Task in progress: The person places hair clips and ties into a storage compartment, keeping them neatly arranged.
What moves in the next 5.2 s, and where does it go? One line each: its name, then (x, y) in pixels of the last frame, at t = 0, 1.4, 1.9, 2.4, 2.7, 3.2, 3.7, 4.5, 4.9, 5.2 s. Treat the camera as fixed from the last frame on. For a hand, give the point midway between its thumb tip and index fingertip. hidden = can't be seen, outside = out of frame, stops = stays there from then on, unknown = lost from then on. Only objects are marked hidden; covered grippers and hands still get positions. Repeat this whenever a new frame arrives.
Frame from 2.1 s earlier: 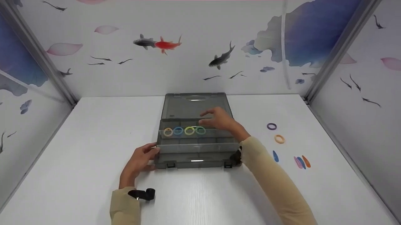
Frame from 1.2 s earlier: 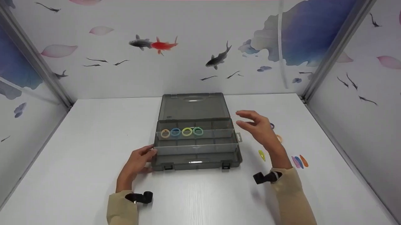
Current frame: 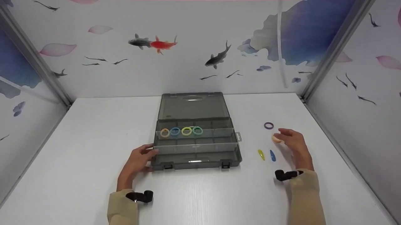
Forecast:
orange hair tie: (276, 138) (276, 137) (273, 132) (261, 121) (247, 116) (223, 119) (214, 120) (210, 130) stops
right hand: (279, 133) (278, 138) (276, 133) (263, 123) (250, 118) (226, 121) (217, 122) (213, 123) (222, 119) (237, 118)

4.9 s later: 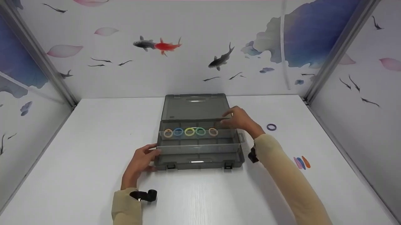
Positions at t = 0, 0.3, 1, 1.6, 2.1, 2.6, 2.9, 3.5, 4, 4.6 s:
purple hair tie: (271, 127) (271, 127) (271, 127) (271, 127) (270, 127) (260, 121) (249, 117) (228, 119) (225, 132) (225, 132)
right hand: (225, 120) (240, 119) (271, 120) (273, 128) (272, 129) (263, 124) (252, 120) (232, 123) (229, 120) (246, 132)

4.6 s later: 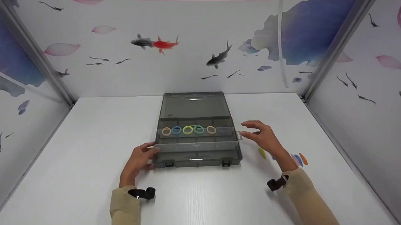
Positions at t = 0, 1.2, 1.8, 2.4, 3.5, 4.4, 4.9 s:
yellow hair clip: (262, 153) (262, 153) (261, 151) (259, 145) (214, 125) (176, 132) (166, 135)
right hand: (244, 130) (265, 150) (265, 154) (265, 146) (220, 128) (183, 134) (174, 137)

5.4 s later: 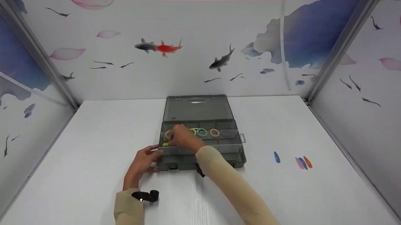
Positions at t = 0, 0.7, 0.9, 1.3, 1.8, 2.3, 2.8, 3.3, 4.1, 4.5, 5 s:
blue hair clip: (277, 157) (277, 157) (277, 157) (277, 157) (277, 157) (277, 157) (277, 157) (277, 157) (270, 155) (266, 149) (251, 135)
right hand: (174, 144) (173, 138) (178, 136) (200, 135) (236, 136) (260, 143) (276, 149) (278, 156) (275, 156) (272, 150) (256, 137)

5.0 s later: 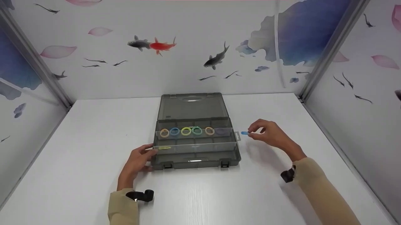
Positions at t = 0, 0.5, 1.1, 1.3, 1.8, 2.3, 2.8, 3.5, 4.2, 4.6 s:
blue hair clip: (246, 133) (217, 128) (188, 133) (181, 137) (174, 138) (174, 144) (178, 149) stops
right hand: (251, 135) (223, 130) (195, 135) (188, 137) (180, 140) (181, 144) (181, 144) (191, 135) (227, 140) (258, 137)

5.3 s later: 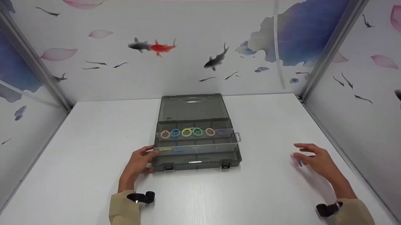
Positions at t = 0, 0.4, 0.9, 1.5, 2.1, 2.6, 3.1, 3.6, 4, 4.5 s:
orange hair clip: (302, 159) (302, 159) (302, 157) (302, 157) (297, 148) (282, 134) (260, 127) (232, 125) (212, 126) (196, 132)
right hand: (296, 149) (304, 154) (305, 158) (307, 160) (301, 150) (286, 136) (264, 130) (237, 128) (217, 129) (200, 135)

